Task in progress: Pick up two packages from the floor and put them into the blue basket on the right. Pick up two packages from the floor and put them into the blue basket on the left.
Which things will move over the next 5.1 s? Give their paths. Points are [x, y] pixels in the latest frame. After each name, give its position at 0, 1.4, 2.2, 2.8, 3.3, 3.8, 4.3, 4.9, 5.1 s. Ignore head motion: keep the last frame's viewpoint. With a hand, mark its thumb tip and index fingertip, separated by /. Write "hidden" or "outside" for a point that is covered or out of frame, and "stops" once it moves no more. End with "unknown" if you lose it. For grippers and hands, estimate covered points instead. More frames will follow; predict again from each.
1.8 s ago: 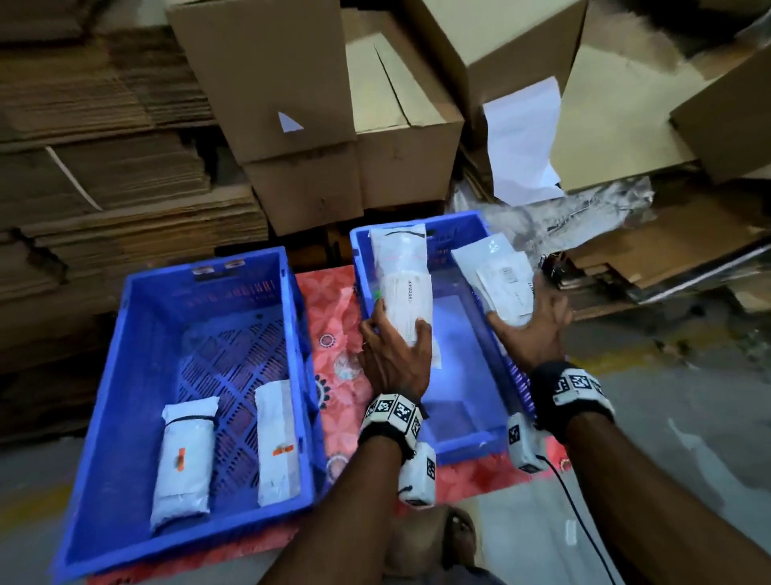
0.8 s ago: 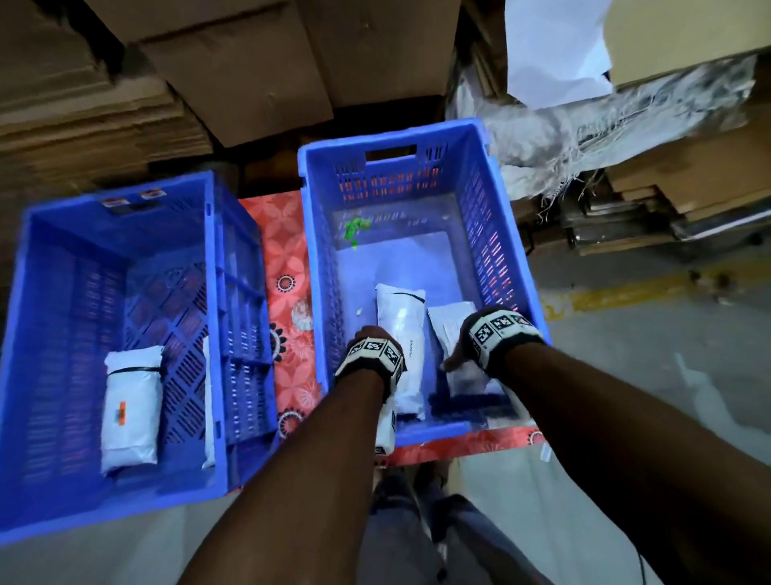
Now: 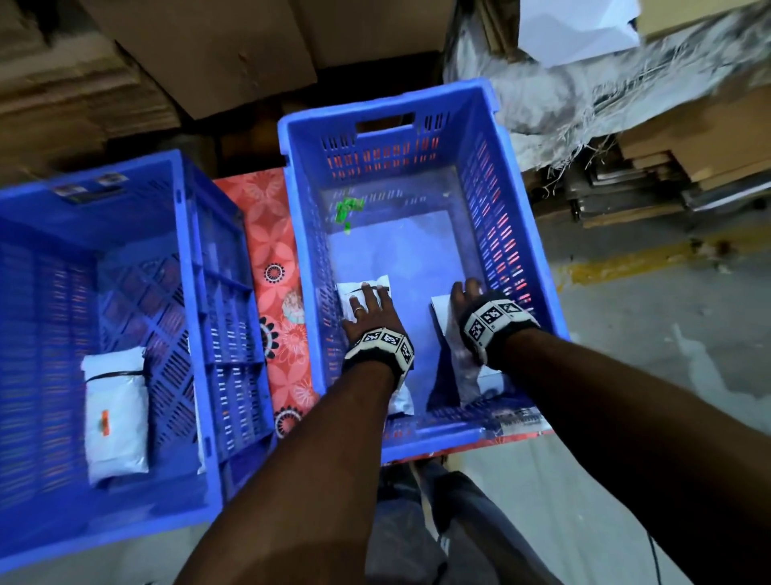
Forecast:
white package with black stripe: [376, 338] [373, 343] [364, 367] [364, 367] hidden hidden hidden hidden hidden
white package with printed label: [464, 350] [469, 350] [479, 308] [479, 308] hidden hidden hidden hidden hidden
left hand: [389, 327]/[379, 287] [381, 339]/[369, 288] [306, 411]/[293, 428] outside outside outside outside outside outside
right hand: [463, 316]/[468, 290] [470, 313]/[477, 296] [361, 373]/[383, 375] outside outside outside outside outside outside/[23, 469]

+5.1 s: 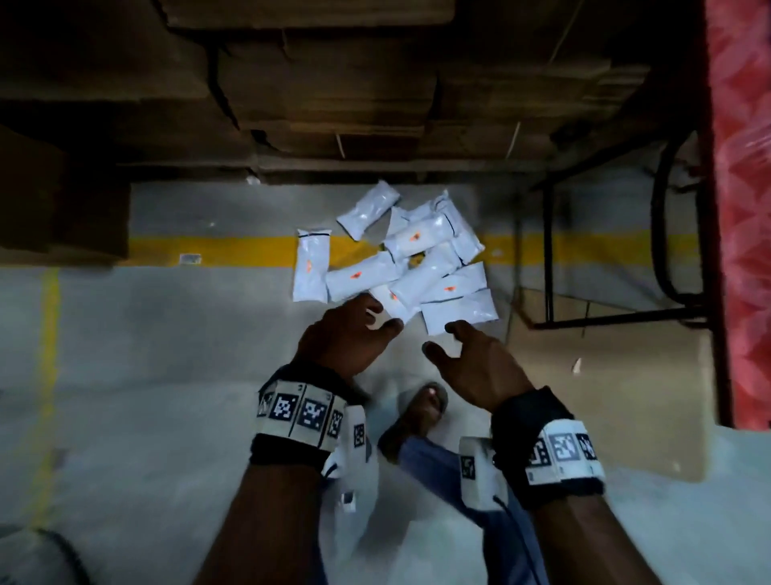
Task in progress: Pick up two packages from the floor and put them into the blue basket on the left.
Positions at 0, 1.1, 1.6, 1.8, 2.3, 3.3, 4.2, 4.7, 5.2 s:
white package with barcode label: [424, 276] [424, 279] [423, 283] [420, 284] [419, 284] [413, 297] [406, 290] stops
left hand: [401, 320]/[384, 312] [415, 299]/[409, 279] [413, 303]/[404, 284] [411, 304]/[402, 284] [412, 303]/[402, 283] [410, 319]/[397, 298] [428, 303]/[437, 296] [434, 315]/[432, 288] [435, 316]/[438, 291]
right hand: [425, 344]/[445, 325] [431, 306]/[462, 309] [453, 319]/[473, 316] [455, 328]/[467, 322] [451, 317]/[465, 319] [446, 321]/[467, 317] [452, 322]/[473, 317] stops

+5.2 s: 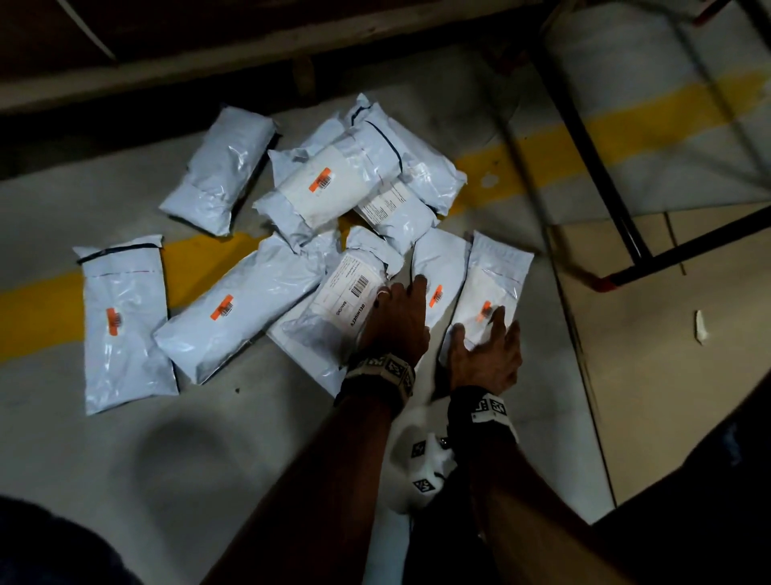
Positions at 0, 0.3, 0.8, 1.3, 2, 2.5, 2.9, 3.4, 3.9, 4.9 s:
white package with orange sticker: [488, 297] [487, 299] [485, 301] [536, 266] hidden hidden hidden hidden hidden hidden
left hand: [427, 327]/[415, 275] [430, 322]/[432, 273] [419, 334]/[429, 281] [448, 331]/[443, 264] unknown
right hand: [459, 327]/[501, 310] [457, 329]/[500, 309] [454, 331]/[500, 307] [490, 303]/[550, 288] unknown

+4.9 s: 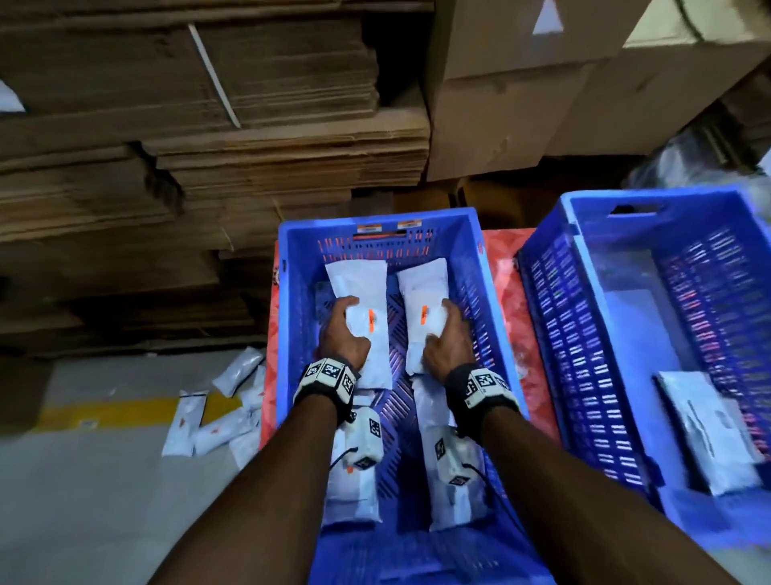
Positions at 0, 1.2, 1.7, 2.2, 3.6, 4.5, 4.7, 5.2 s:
white package with orange sticker: [364, 321] [345, 325] [345, 325] [344, 326] [344, 328] stops
left hand: [359, 347]/[362, 306] [377, 350]/[347, 303] [363, 337]/[338, 306] [354, 356]/[335, 325] [369, 370]/[341, 344] [352, 355]/[349, 360] [323, 393]/[314, 393] outside
right hand: [434, 340]/[446, 304] [425, 336]/[437, 306] [423, 341]/[448, 313] [422, 354]/[441, 328] [418, 370]/[442, 342] [438, 350]/[442, 352] [436, 371]/[441, 381] [255, 513]/[255, 499]

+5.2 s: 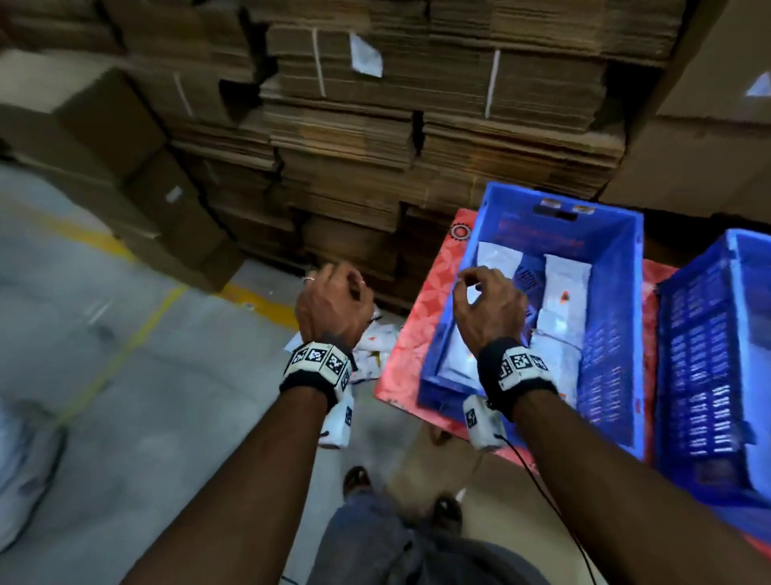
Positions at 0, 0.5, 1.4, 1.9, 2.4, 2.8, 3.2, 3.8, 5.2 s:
long white package with orange sticker: [333, 351] [333, 351] [333, 351] [333, 351] [333, 351] [333, 351] [333, 351] [333, 351] [289, 292]
white package with orange sticker and black stripe: [374, 339] [374, 339] [374, 339] [374, 339] [374, 339] [374, 339] [374, 339] [374, 341] [331, 307]
left hand: [363, 287]/[359, 288] [184, 337]/[180, 336] [201, 292]/[203, 292] [246, 272]/[251, 270] [283, 314]/[285, 313] [296, 355]/[297, 354] [296, 357]/[298, 355] [319, 364]/[319, 341] [288, 310]/[285, 286]
right hand: [463, 285]/[461, 283] [303, 289]/[307, 289] [268, 313]/[271, 314] [301, 310]/[304, 312] [325, 337]/[332, 333] [346, 363]/[351, 359] [350, 362]/[358, 356] [369, 350]/[382, 331] [315, 322]/[342, 309]

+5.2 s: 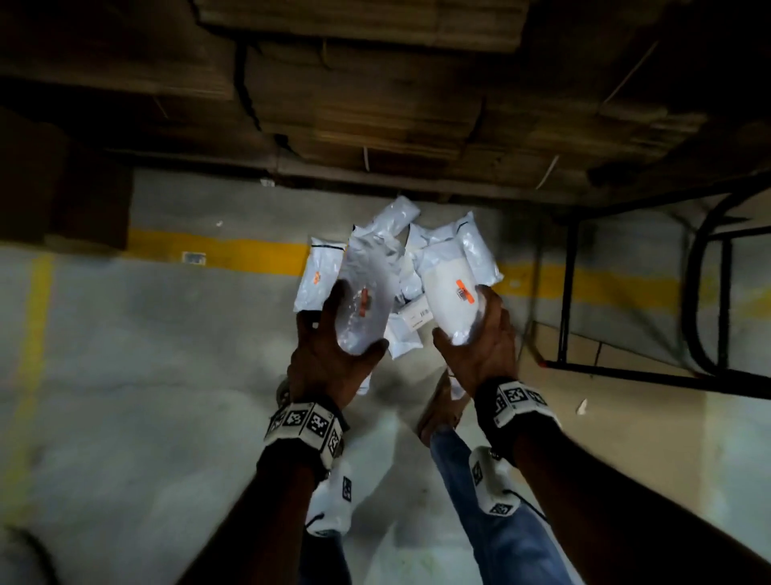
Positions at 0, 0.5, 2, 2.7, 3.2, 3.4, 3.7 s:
long white package with orange sticker: [365, 298] [398, 302] hidden hidden hidden outside outside
white package with orange sticker and black stripe: [452, 289] [573, 224] hidden hidden outside outside outside
left hand: [386, 343]/[343, 283] [476, 433]/[346, 298] unknown
right hand: [435, 333]/[480, 288] [552, 320]/[632, 228] unknown

